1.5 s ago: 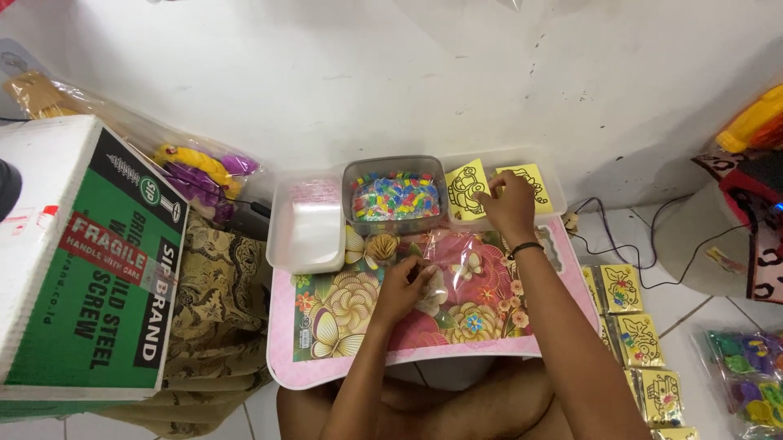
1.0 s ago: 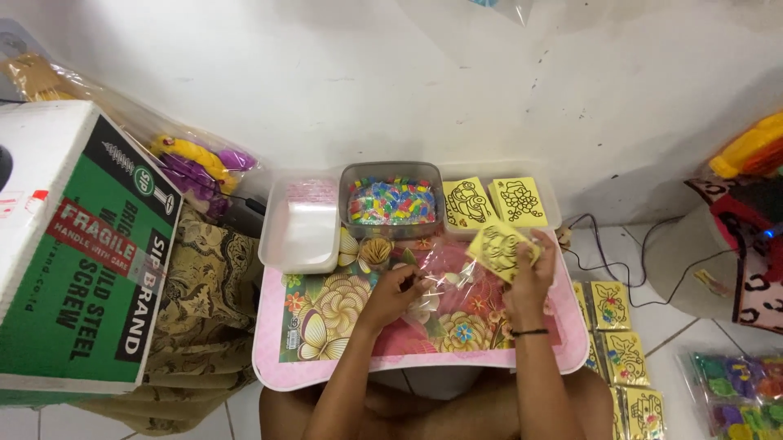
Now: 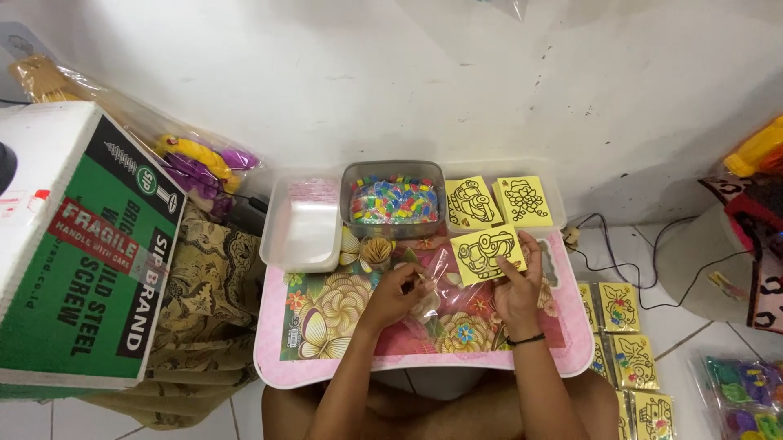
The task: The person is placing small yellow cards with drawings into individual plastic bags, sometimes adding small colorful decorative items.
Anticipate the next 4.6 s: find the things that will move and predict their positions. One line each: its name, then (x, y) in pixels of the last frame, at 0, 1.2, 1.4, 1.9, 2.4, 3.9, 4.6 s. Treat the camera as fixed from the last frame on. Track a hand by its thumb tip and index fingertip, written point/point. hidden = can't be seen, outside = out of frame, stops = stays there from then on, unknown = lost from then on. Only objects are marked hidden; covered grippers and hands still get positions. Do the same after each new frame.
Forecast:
yellow card with car drawing: (488, 254) (498, 257) (490, 248) (500, 248) (494, 253) (467, 278) (466, 269)
right hand: (502, 255)/(526, 232) (490, 265)/(533, 229) (488, 260)/(536, 228) (506, 257)/(543, 234) (508, 252)/(529, 235) (470, 271)/(480, 243) (496, 256)/(500, 248)

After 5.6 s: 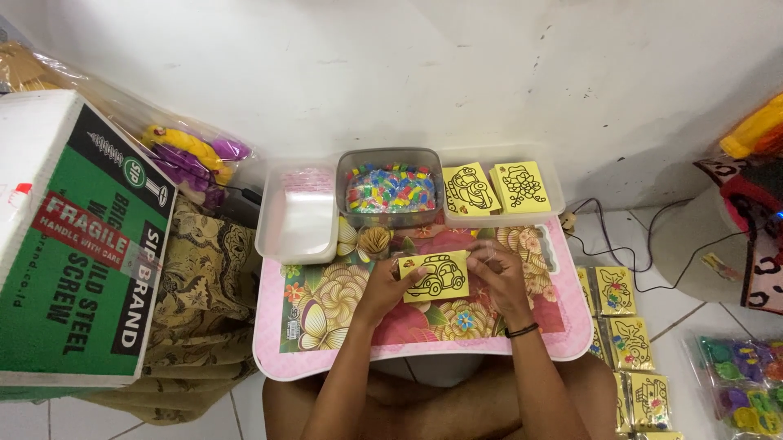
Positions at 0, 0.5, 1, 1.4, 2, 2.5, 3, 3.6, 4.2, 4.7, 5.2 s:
clear plastic bag: (444, 274) (445, 274) (446, 264) (442, 264) (432, 267) (427, 265) (435, 266) (437, 268) (437, 272) stops
small packet of colorful decorations: hidden hidden hidden hidden hidden hidden (430, 172) (496, 255) (445, 263) (430, 262) (425, 263)
left hand: (423, 274)/(425, 272) (423, 271)/(427, 267) (430, 272)/(423, 247) (420, 265)/(422, 245) (416, 270)/(414, 249) (415, 269)/(416, 248) (417, 272)/(416, 250) (414, 271)/(412, 250) (417, 276)/(414, 251) (415, 273)/(414, 251) (416, 271)/(420, 258)
right hand: (465, 261)/(467, 266) (461, 265)/(470, 264) (462, 259)/(467, 261) (484, 247)/(474, 257) (416, 197)/(415, 196) (414, 192)/(412, 194) (426, 178)/(423, 167) (498, 258)/(505, 242) (465, 269)/(472, 255) (441, 267)/(450, 248) (438, 275)/(444, 260)

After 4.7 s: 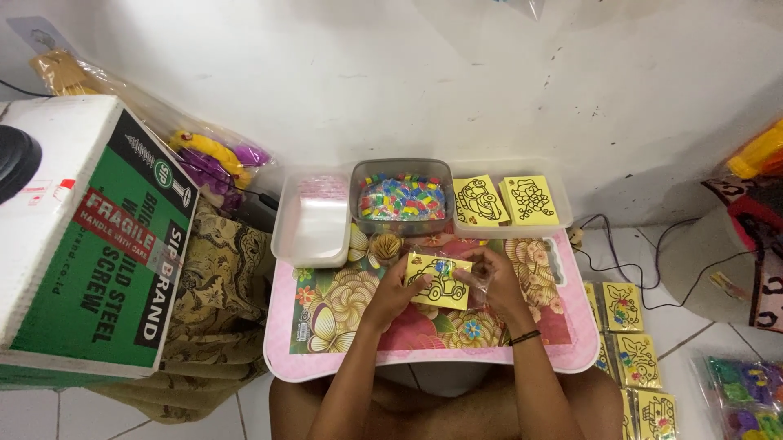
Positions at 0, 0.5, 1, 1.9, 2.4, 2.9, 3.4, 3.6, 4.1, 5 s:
right hand: (454, 275)/(462, 256) (451, 282)/(456, 268) (451, 282)/(456, 268) (448, 280)/(451, 269) (449, 278)/(458, 267) (447, 283)/(450, 276) (442, 281)/(452, 273) (448, 278)/(453, 270) (444, 272)/(452, 275) (452, 274)/(460, 270)

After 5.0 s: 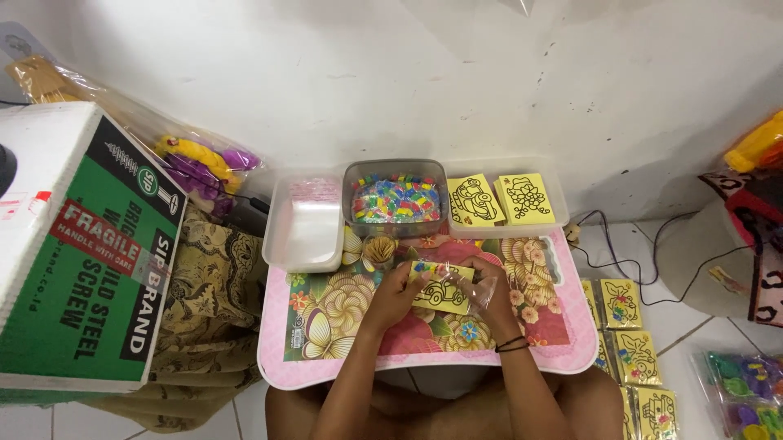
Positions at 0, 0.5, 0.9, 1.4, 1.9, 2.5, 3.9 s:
yellow card with car drawing: (440, 287) (437, 286) (434, 286) (425, 299) (426, 302) (451, 276) (431, 282)
clear plastic bag: (450, 286) (449, 286) (438, 285) (426, 299) (427, 302) (459, 275) (439, 281)
left hand: (422, 276)/(428, 268) (416, 274)/(419, 260) (416, 277)/(425, 269) (411, 279)/(415, 259) (408, 280)/(418, 255) (405, 284)/(412, 252) (413, 273)/(423, 267)
right hand: (447, 277)/(455, 273) (511, 267)/(508, 254) (431, 246)/(426, 239) (366, 279)/(364, 248) (376, 269)/(367, 249) (375, 259)/(374, 244) (442, 217)/(440, 214)

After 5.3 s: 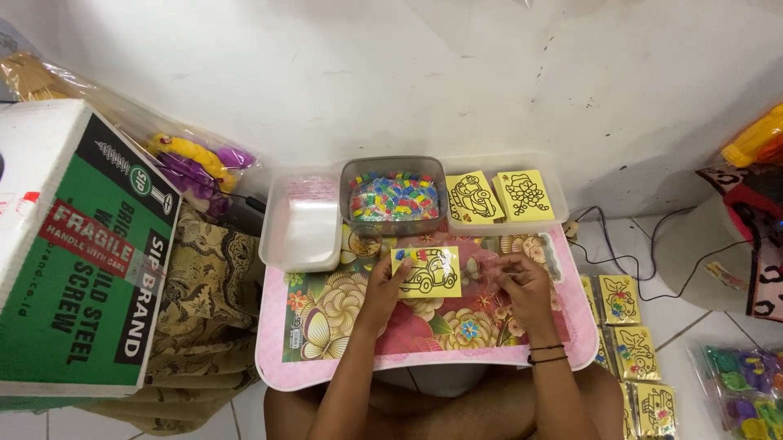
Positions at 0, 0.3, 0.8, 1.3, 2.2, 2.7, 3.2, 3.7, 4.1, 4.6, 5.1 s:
small packet of colorful decorations: (410, 255) (416, 258) (416, 259) (419, 262) (417, 259) (419, 263) (421, 282) (427, 291) stops
thin wooden stick: (482, 271) (479, 277) (478, 277) (473, 279) (463, 281) (459, 283) hidden hidden hidden hidden hidden
left hand: (405, 261)/(415, 258) (407, 262)/(418, 259) (410, 263)/(421, 259) (410, 265)/(421, 263) (409, 263)/(420, 259) (412, 264)/(423, 262) (423, 285)/(423, 260) (417, 272)/(423, 257) (420, 274)/(426, 262) (419, 270)/(427, 269) (421, 267)/(426, 278)
right hand: (493, 272)/(496, 262) (490, 270)/(494, 273) (488, 279)/(480, 272) (484, 283)/(478, 275) (482, 283)/(474, 278) (479, 282)/(474, 276) (478, 280)/(481, 272) (478, 277)/(483, 271) (472, 276)/(476, 268) (462, 272)/(467, 265) (448, 276)/(453, 269)

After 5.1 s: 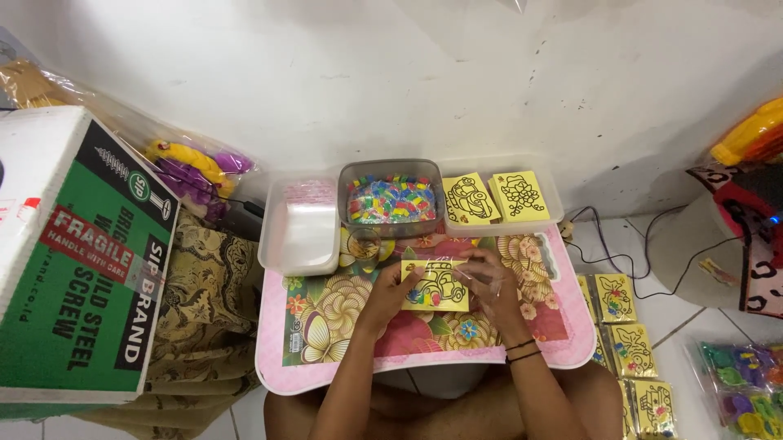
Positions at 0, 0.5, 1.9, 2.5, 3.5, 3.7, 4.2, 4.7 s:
yellow card with car drawing: (434, 285) (432, 282) (439, 270) (459, 296) (445, 298) stops
clear plastic bag: (448, 282) (444, 279) (449, 264) (457, 288) (445, 290) (445, 295) stops
small packet of colorful decorations: (425, 297) (422, 293) (436, 286) (470, 304) (455, 309) (455, 307) (458, 309) (462, 306)
left hand: (420, 268)/(425, 279) (417, 264)/(422, 275) (414, 259)/(420, 257) (427, 275)/(426, 252) (418, 267)/(417, 249) (420, 269)/(423, 260) stops
right hand: (447, 276)/(452, 269) (471, 267)/(463, 274) (467, 270)/(512, 232) (470, 267)/(506, 231) (466, 273)/(465, 256) (463, 271)/(460, 261) (466, 270)/(465, 271) (467, 265)/(467, 254)

